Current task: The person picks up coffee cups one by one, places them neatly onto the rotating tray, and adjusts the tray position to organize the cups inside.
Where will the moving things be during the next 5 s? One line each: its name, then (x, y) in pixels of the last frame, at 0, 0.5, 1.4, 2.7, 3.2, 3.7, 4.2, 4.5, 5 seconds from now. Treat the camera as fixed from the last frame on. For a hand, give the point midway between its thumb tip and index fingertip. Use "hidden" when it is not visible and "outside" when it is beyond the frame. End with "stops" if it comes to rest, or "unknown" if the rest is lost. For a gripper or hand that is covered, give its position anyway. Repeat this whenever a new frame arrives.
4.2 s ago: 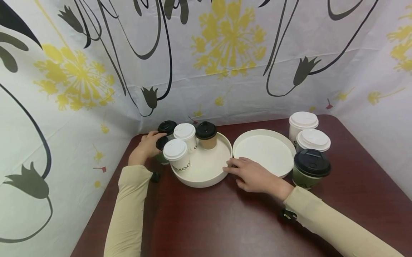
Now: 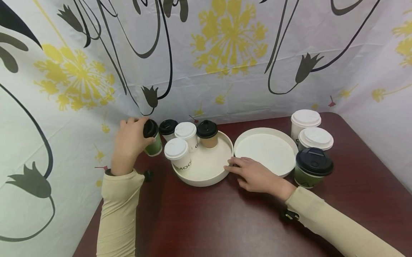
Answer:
green cup with black lid: (153, 138) (153, 135) (162, 134) (188, 145) (192, 150) (195, 156) (195, 159) stops
left hand: (155, 129) (155, 126) (164, 125) (194, 136) (199, 142) (200, 148) (201, 151) stops

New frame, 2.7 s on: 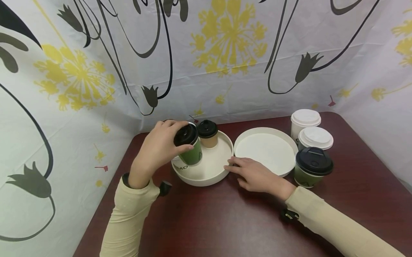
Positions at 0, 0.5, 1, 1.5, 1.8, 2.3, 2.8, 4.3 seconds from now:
green cup with black lid: (188, 144) (192, 150) (195, 155) (195, 158) (195, 160) (196, 160) (197, 161) (199, 164)
left hand: (194, 136) (199, 141) (200, 147) (201, 151) (201, 152) (201, 154) (203, 155) (205, 159)

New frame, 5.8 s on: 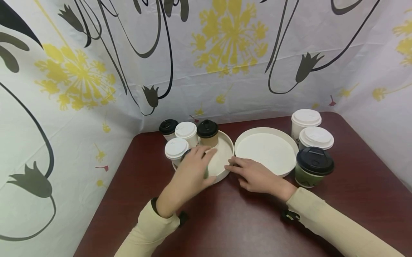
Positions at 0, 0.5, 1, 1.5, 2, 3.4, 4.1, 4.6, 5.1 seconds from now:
green cup with black lid: (195, 163) (195, 163) (195, 163) (195, 163) (195, 163) (185, 162) (183, 160) stops
left hand: (221, 164) (234, 191) (230, 194) (230, 196) (230, 197) (218, 197) (213, 196) (210, 195) (207, 195)

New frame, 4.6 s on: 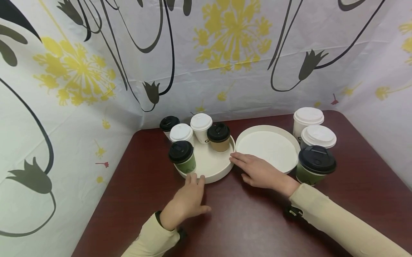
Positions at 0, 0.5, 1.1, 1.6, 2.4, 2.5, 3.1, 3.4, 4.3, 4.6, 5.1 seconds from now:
left hand: (211, 193) (208, 193) (204, 192) (201, 193) (201, 189) (201, 188) (188, 154) (179, 133) (173, 117) (173, 120) (176, 123)

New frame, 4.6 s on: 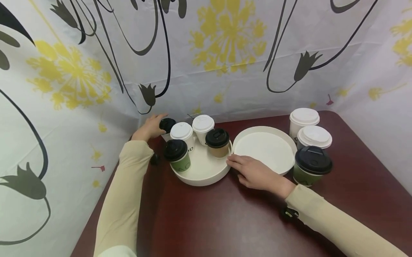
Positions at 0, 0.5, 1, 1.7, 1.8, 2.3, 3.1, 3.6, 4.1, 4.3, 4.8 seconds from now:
left hand: (170, 122) (172, 125) (175, 125) (175, 124) (174, 124) (174, 124) (173, 124) (171, 124) (166, 122) (164, 119) (161, 117)

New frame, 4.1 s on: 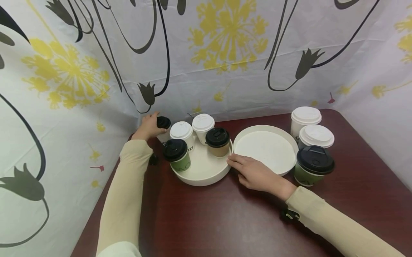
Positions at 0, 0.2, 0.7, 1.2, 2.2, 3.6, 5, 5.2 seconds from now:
white cup with black lid: (164, 130) (162, 129) (160, 127) (159, 124) (157, 118) (176, 115) (194, 139) (196, 142)
left hand: (166, 121) (164, 118) (160, 116) (158, 114) (156, 107) (177, 105) (196, 133) (199, 136)

